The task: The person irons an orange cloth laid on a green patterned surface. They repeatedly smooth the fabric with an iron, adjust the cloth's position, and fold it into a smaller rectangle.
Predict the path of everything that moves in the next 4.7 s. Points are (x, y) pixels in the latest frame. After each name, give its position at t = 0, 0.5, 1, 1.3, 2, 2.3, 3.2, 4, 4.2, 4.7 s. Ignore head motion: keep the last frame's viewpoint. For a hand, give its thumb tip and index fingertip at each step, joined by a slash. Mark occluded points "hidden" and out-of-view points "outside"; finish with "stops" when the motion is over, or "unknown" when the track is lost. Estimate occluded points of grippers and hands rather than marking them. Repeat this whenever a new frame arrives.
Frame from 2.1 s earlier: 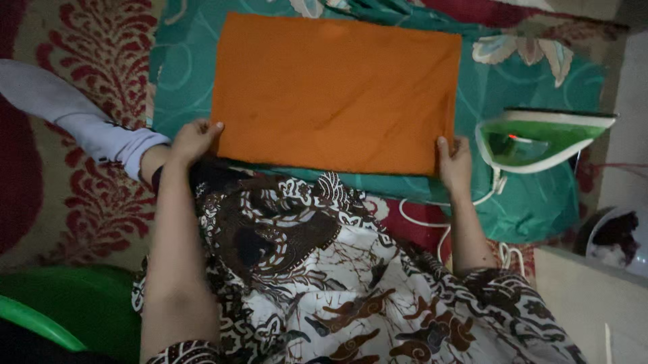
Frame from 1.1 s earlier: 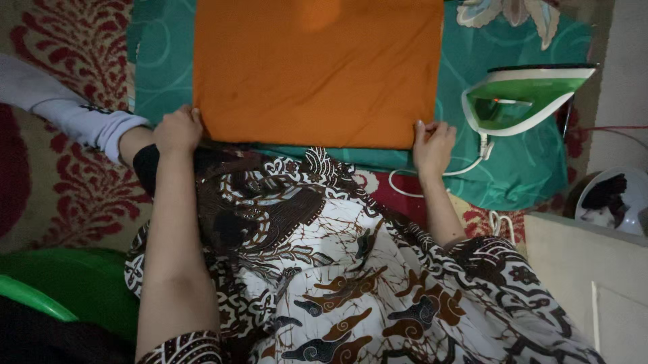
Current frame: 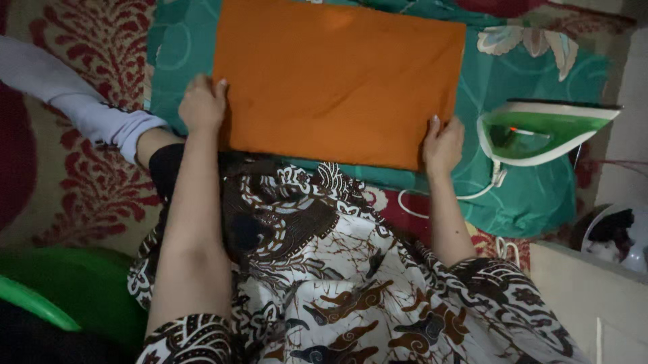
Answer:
folded orange cloth: (337, 86) (334, 74) (331, 67) (332, 73) (332, 72) (329, 77) (338, 76) (351, 63) (351, 64) (355, 66)
left hand: (222, 81)/(207, 84) (224, 49)/(204, 27) (218, 29)/(218, 15) (217, 17)/(220, 7) (291, 29)/outside (270, 37)/(254, 6) (279, 107)/(257, 74) (243, 108)/(229, 94) (241, 109)/(225, 109) (226, 113)/(223, 114)
right hand: (437, 119)/(448, 124) (440, 78)/(451, 73) (444, 53)/(447, 50) (446, 38)/(450, 31) (366, 29)/(371, 4) (401, 24)/(411, 8) (413, 90)/(438, 69) (457, 130)/(468, 123) (455, 134)/(464, 132) (457, 142)/(462, 141)

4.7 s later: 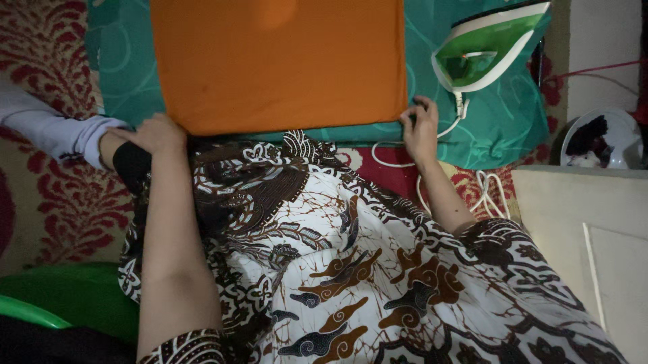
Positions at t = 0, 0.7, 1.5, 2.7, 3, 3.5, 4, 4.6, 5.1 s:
folded orange cloth: (280, 55) (276, 56) (253, 72) (253, 72) (253, 72) (253, 72) (261, 73) (266, 68) (253, 63)
green and white iron: (486, 49) (476, 58) (242, 89) (377, 98) (351, 86) (247, 115) (360, 110) (205, 112) (165, 118)
left hand: (163, 125)/(160, 127) (175, 123)/(158, 122) (129, 148)/(120, 149) (147, 140)/(134, 131) (151, 147)/(136, 142) (94, 146)/(78, 139) (173, 135)/(159, 132) (182, 137)/(175, 137) (177, 142)/(175, 142)
right hand: (403, 117)/(408, 115) (453, 102)/(483, 92) (248, 82)/(256, 61) (382, 73)/(400, 67) (351, 62)/(367, 55) (239, 108)/(247, 91) (375, 88)/(392, 81) (223, 97)/(232, 79) (178, 105)/(184, 91)

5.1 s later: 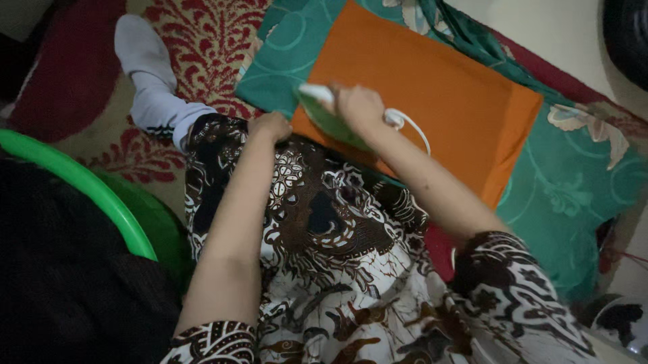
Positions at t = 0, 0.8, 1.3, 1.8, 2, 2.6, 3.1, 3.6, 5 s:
green and white iron: (339, 117) (344, 127) (378, 157) (339, 132) (326, 122) (484, 157) (434, 160) (407, 84) (519, 152)
left hand: (289, 125)/(283, 123) (264, 111)/(265, 108) (291, 121)/(282, 119) (288, 118)/(276, 116) (286, 118)/(275, 117) (281, 118)/(268, 117) (320, 118)/(308, 98) (312, 138)/(288, 98) (309, 129)/(298, 99)
right hand: (326, 102)/(336, 93) (305, 126)/(317, 116) (357, 160)/(367, 144) (314, 126)/(329, 115) (305, 111)/(321, 102) (494, 140)/(509, 143) (429, 152)/(434, 136) (401, 55)/(413, 55) (539, 129)/(551, 139)

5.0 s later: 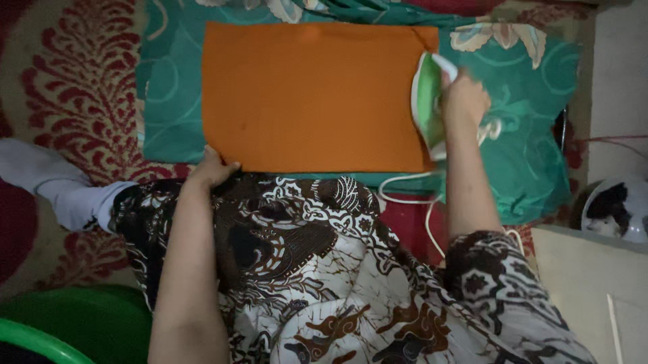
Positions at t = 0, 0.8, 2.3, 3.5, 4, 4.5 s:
green and white iron: (437, 103) (388, 134) (269, 162) (235, 125) (336, 113) (394, 122)
left hand: (237, 164)/(216, 141) (212, 153)/(193, 149) (210, 163)/(198, 165) stops
right hand: (444, 74)/(461, 78) (368, 130)/(378, 111) (247, 171)/(252, 145) (202, 115)/(221, 105) (321, 94)/(336, 89) (380, 104)/(392, 94)

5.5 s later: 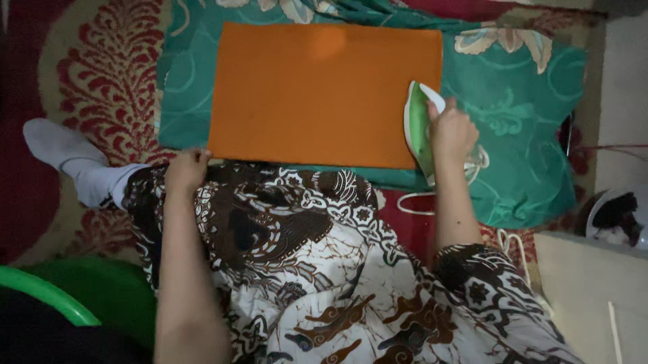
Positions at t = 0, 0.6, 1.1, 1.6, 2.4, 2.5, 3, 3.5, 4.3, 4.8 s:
folded orange cloth: (327, 95) (327, 99) (326, 96) (327, 93) (327, 98) (323, 98) (330, 124) (324, 129) (325, 129) (334, 139)
green and white iron: (428, 129) (438, 70) (459, 124) (504, 88) (501, 91) (501, 91) (501, 91) (492, 85) (283, 107) (244, 88)
left hand: (209, 151)/(203, 153) (224, 150)/(212, 149) (224, 145)/(214, 144) (222, 143)/(214, 142) (222, 139)/(218, 144) (219, 141)/(214, 147) (221, 157)/(199, 159) (291, 141)/(280, 134) (276, 154)/(243, 132) (281, 152)/(242, 136)
right hand: (429, 104)/(448, 109) (439, 35)/(460, 38) (455, 97)/(478, 94) (504, 101)/(520, 95) (398, 167)/(395, 153) (406, 162)/(402, 151) (425, 189)/(420, 184) (493, 96)/(513, 87) (279, 89)/(290, 74) (239, 68)/(251, 55)

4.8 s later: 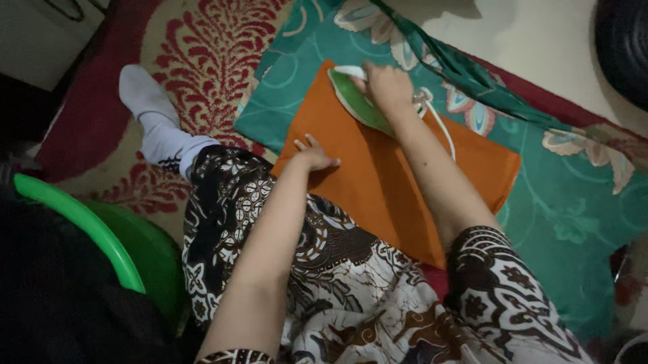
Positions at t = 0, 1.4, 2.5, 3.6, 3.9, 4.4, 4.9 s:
folded orange cloth: (393, 170) (395, 166) (394, 166) (395, 157) (390, 157) stops
green and white iron: (369, 99) (414, 118) (414, 127) (371, 96) (467, 143) (508, 160) (414, 114)
left hand: (340, 164)/(308, 136) (320, 167)/(291, 139) (324, 156)/(302, 122) (325, 156)/(298, 124) (321, 154)/(295, 121) (317, 154)/(291, 123) (311, 153)/(291, 124)
right hand: (353, 79)/(367, 71) (410, 103)/(421, 91) (411, 108)/(422, 99) (356, 75)/(368, 62) (459, 128)/(470, 114) (491, 145)/(507, 137) (398, 90)/(411, 79)

